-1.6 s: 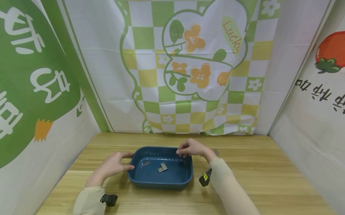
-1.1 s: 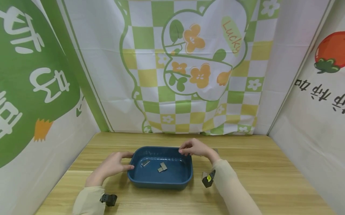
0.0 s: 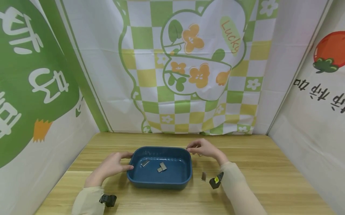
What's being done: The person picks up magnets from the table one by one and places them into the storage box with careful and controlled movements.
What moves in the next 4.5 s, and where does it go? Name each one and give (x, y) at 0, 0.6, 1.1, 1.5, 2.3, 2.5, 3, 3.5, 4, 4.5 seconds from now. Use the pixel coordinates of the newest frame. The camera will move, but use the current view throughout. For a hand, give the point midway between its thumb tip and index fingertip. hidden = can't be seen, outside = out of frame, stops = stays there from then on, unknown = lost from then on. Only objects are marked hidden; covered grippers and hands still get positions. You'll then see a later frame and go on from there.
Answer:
right hand: (182, 148) (189, 148) (194, 148) (200, 149) (206, 149) (208, 149) stops

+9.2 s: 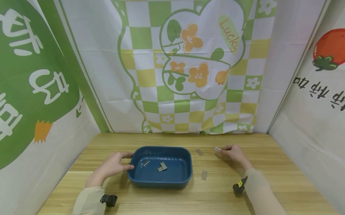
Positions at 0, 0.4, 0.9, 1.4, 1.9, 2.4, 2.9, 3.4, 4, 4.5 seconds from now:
small rectangular silver magnet: (218, 149) (217, 149) (214, 148) (211, 148) (207, 147) (204, 149) (200, 149) (197, 150) (192, 150) (188, 150)
right hand: (213, 150) (213, 150) (210, 148) (207, 148) (204, 148) (200, 149) (197, 149) (194, 150) (189, 150) (186, 150)

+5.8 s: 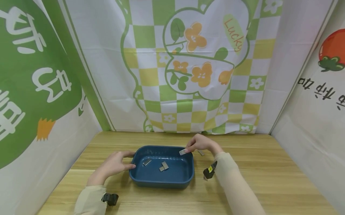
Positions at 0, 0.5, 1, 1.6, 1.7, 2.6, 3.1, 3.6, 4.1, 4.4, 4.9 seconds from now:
small rectangular silver magnet: (183, 152) (180, 153) (178, 154) (174, 159) (169, 170) stops
right hand: (181, 150) (178, 150) (176, 152) (173, 154) (173, 154) (176, 150) (179, 149) (183, 147) (187, 147) (189, 147) (192, 147)

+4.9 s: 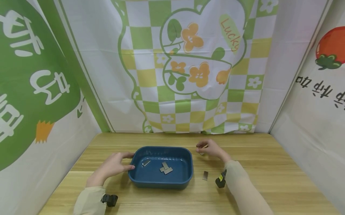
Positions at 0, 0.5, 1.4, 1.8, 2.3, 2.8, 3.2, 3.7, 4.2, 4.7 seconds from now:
right hand: (191, 147) (195, 148) (196, 150) stops

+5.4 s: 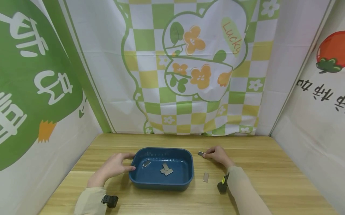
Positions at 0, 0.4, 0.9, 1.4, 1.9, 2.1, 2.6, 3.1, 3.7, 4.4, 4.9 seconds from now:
small rectangular silver magnet: (202, 154) (202, 154) (203, 154) (204, 153) (204, 152) (205, 152) (203, 151) (200, 150) (195, 148) (190, 148) (186, 147)
right hand: (199, 154) (199, 154) (200, 152) (200, 152) (202, 151) (202, 151) (200, 150) (198, 149) (194, 147) (188, 146) (184, 146)

